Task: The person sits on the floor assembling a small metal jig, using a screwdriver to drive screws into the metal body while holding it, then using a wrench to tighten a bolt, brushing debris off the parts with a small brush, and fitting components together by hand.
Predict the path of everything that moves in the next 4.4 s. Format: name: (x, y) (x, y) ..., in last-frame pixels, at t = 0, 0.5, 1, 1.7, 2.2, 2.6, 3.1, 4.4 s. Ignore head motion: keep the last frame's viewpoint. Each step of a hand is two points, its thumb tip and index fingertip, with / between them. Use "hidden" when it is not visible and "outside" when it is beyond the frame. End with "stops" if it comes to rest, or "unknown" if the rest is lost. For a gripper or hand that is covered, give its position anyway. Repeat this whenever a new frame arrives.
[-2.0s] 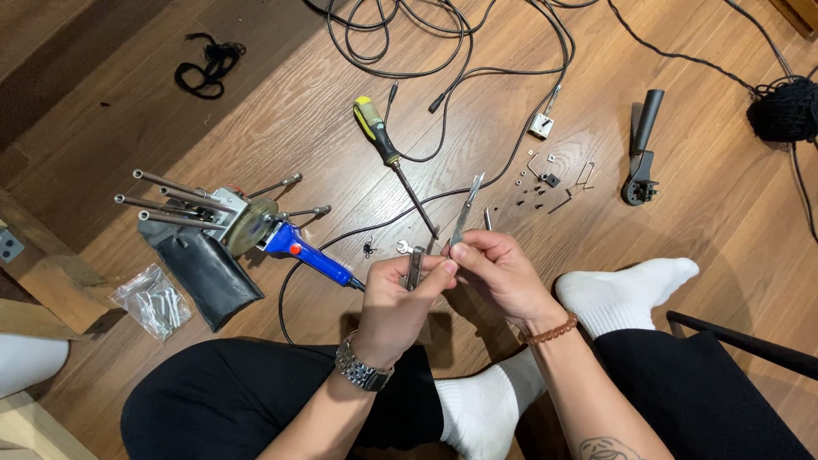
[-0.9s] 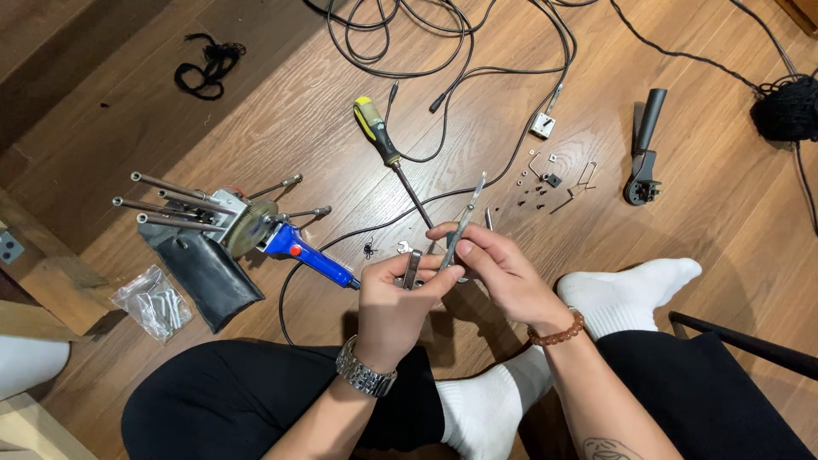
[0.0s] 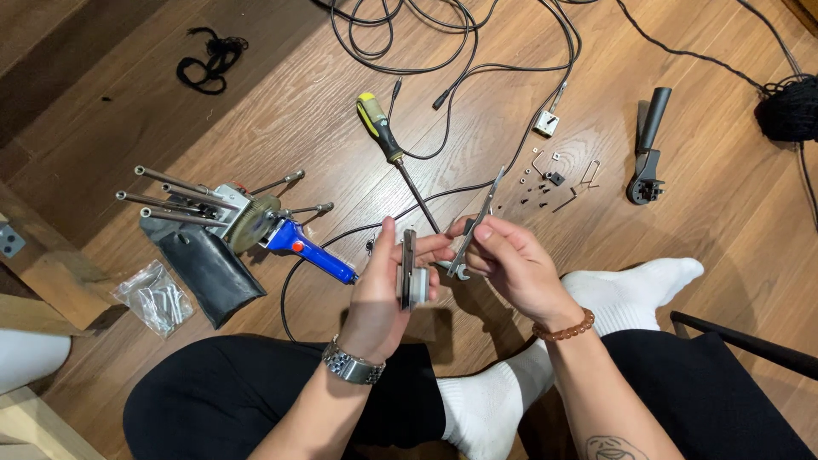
silver slotted metal slider block: (413, 279) (411, 270) (413, 265) (429, 275) (436, 283) (432, 282) (432, 279) (422, 261)
thin pointed metal scissor blade: (479, 220) (471, 215) (462, 223) (455, 224) stops
bent flat metal strip: (408, 262) (409, 256) (411, 252) (437, 245) (458, 241) (450, 244) (460, 236) (471, 222)
left hand: (386, 218)/(451, 237) (371, 222)/(440, 223) (397, 240)/(435, 221) (432, 244)/(445, 231) (444, 258)/(455, 243) (436, 252)/(454, 241) (445, 260)/(453, 244) (414, 248)/(436, 233)
right hand: (480, 227)/(450, 230) (461, 233)/(469, 257) (459, 248)/(471, 256) (449, 244)/(437, 228) (472, 229)/(459, 216) (467, 228)/(455, 215) (482, 227)/(467, 216) (499, 195)/(489, 191)

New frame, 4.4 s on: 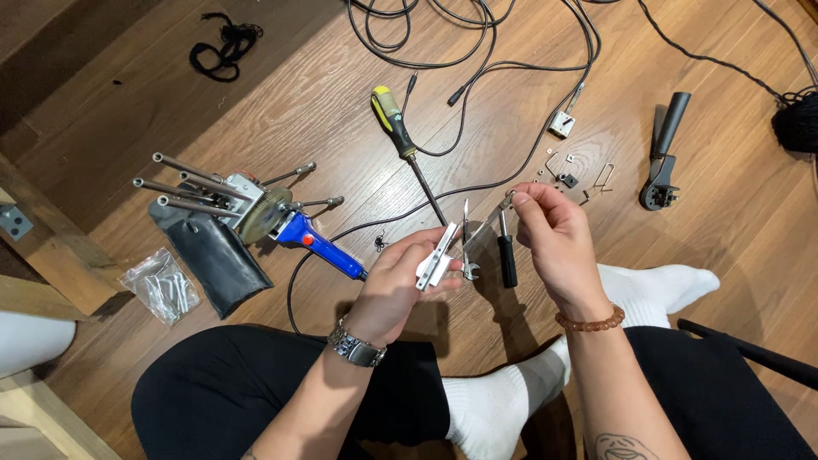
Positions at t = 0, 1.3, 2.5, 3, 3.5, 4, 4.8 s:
silver slotted metal slider block: (436, 261) (388, 198) (362, 179) stops
bent flat metal strip: (487, 222) (497, 224) (316, 242) outside outside outside (9, 283)
left hand: (428, 247)/(450, 233) (404, 208)/(381, 192) (313, 293)/(329, 265) outside outside outside (81, 312)/(69, 297)
right hand: (518, 196)/(507, 192) (537, 196)/(529, 196) (320, 211)/(303, 201) outside outside outside outside

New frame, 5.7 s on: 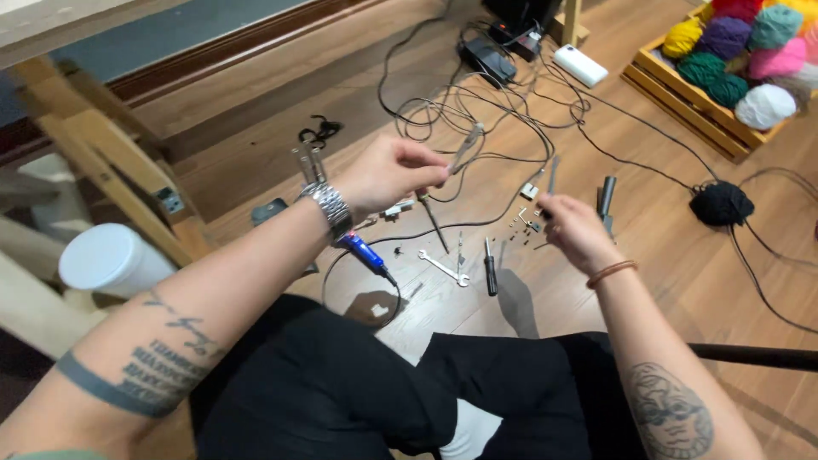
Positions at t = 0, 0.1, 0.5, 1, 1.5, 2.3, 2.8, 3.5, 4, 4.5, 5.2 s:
bent flat metal strip: (465, 148) (462, 151) (464, 190) (467, 185) (461, 185) (465, 188) (462, 184) (472, 184) (457, 182) (458, 178) (472, 181)
small black cleaning brush: (551, 183) (536, 206) (509, 242) (513, 204) (498, 176) (497, 171) (483, 181) (496, 180) (491, 172) (491, 169) (499, 168)
left hand: (446, 175)/(452, 164) (448, 179)/(451, 173) (461, 206)/(459, 204) (470, 200)/(465, 199) (459, 200)/(457, 195) (462, 203)/(462, 199) (462, 198)/(460, 195) (470, 181)/(467, 177) (459, 179)/(458, 180) (460, 174)/(460, 172) (475, 193)/(472, 180)
right hand: (539, 193)/(536, 203) (527, 222)/(528, 233) (511, 259)/(514, 269) (514, 213)/(508, 216) (489, 176)/(485, 173) (487, 169)/(485, 166) (474, 183)/(470, 180) (474, 185)/(478, 176) (484, 167)/(477, 169) (484, 166)/(478, 167) (493, 164)/(487, 167)

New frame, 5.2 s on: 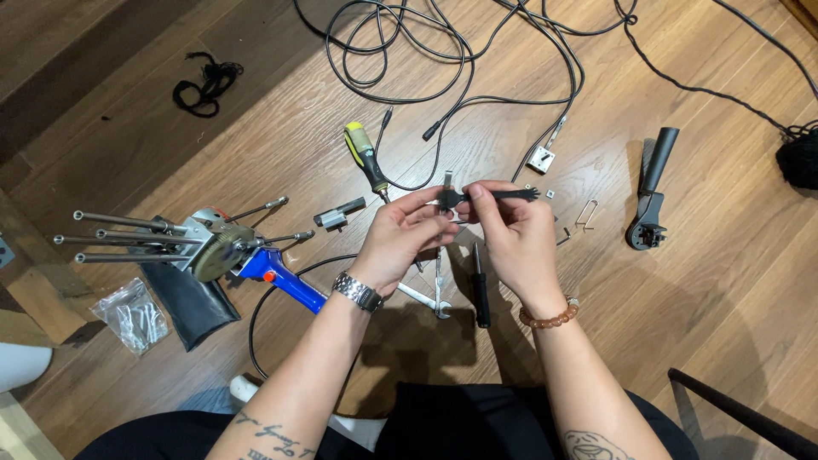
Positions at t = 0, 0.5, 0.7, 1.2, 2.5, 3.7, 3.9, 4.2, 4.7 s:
silver slotted metal slider block: (337, 216) (337, 216) (337, 216) (337, 216) hidden (357, 218) (379, 213) (384, 206) (392, 204)
bent flat metal strip: (447, 190) (456, 207) (453, 209) (459, 211) (374, 173) (417, 217) stops
small black cleaning brush: (488, 195) (519, 184) (516, 191) (528, 192) (508, 188) (471, 200) (460, 193) (433, 202) (429, 204)
left hand: (449, 223)/(446, 191) (441, 223)/(454, 205) (437, 216)/(455, 202) (447, 220)/(463, 206) (367, 191)/(370, 169) (363, 237)/(349, 212) (387, 228)/(378, 196) (391, 220)/(385, 188) (397, 221)/(387, 192)
right hand: (478, 190)/(467, 191) (507, 174)/(492, 177) (503, 179)/(488, 184) (514, 177)/(501, 179) (490, 204)/(468, 190) (460, 200)/(461, 206) (452, 190)/(442, 199) (438, 200)/(430, 195) (430, 206)/(422, 197)

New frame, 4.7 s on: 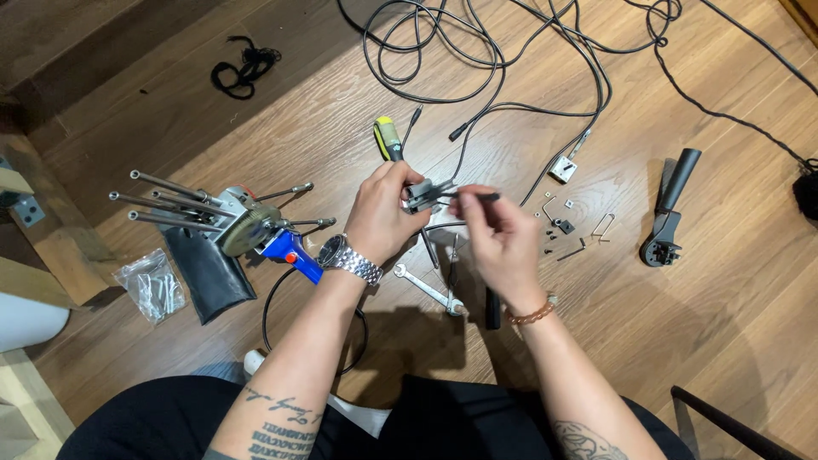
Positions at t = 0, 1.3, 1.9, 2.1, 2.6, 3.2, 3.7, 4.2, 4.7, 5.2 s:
silver slotted metal slider block: (426, 194) (432, 198) (426, 188) (426, 188) (436, 200) (434, 202) (434, 202) (434, 195) (413, 179) (427, 177)
small black cleaning brush: (464, 197) (500, 178) (484, 186) (479, 188) (486, 189) (485, 190) (474, 197) (492, 188) (529, 176) (480, 210)
left hand: (425, 213)/(418, 184) (442, 215)/(422, 189) (440, 200)/(410, 184) (441, 199)/(411, 182) (444, 219)/(427, 190) (438, 223)/(428, 194) (440, 220)/(426, 193) (444, 215)/(425, 187) (417, 202)/(404, 171) (436, 198)/(424, 165)
right hand: (464, 199)/(458, 190) (517, 172)/(505, 173) (497, 179)/(492, 184) (489, 180)/(484, 185) (493, 182)/(490, 186) (490, 183)/(483, 185) (474, 192)/(471, 194) (500, 180)/(493, 185) (543, 168)/(534, 171) (471, 217)/(467, 205)

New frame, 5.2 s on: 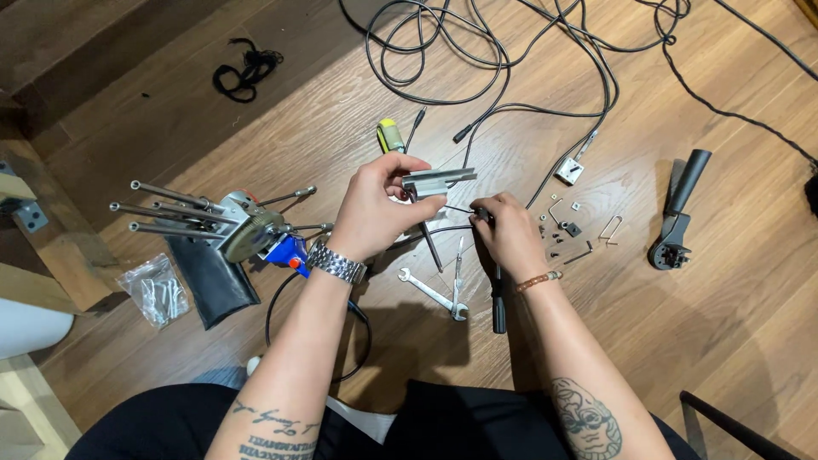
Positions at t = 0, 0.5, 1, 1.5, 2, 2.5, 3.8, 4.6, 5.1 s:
silver slotted metal slider block: (431, 183) (435, 185) (436, 186) (447, 192) (449, 192) (450, 192) (453, 194) (454, 202) (454, 202)
bent flat metal strip: (461, 210) (495, 164) (485, 188) (478, 194) (479, 190) (481, 189) (485, 195) stops
small black cleaning brush: (484, 213) (580, 183) (572, 200) (561, 197) (573, 196) (575, 199) (579, 197) stops
left hand: (440, 204)/(428, 171) (439, 210)/(437, 165) (443, 212)/(443, 162) (452, 219)/(455, 170) (457, 219)/(457, 171) (462, 217)/(461, 173) (462, 221)/(459, 166) (464, 229)/(459, 175) (463, 229)/(461, 176)
right hand: (476, 220)/(471, 208) (520, 181)/(526, 164) (517, 204)/(516, 186) (507, 212)/(510, 186) (519, 204)/(518, 184) (515, 206)/(515, 188) (522, 204)/(522, 186) (525, 206)/(529, 186) (526, 207)/(530, 188)

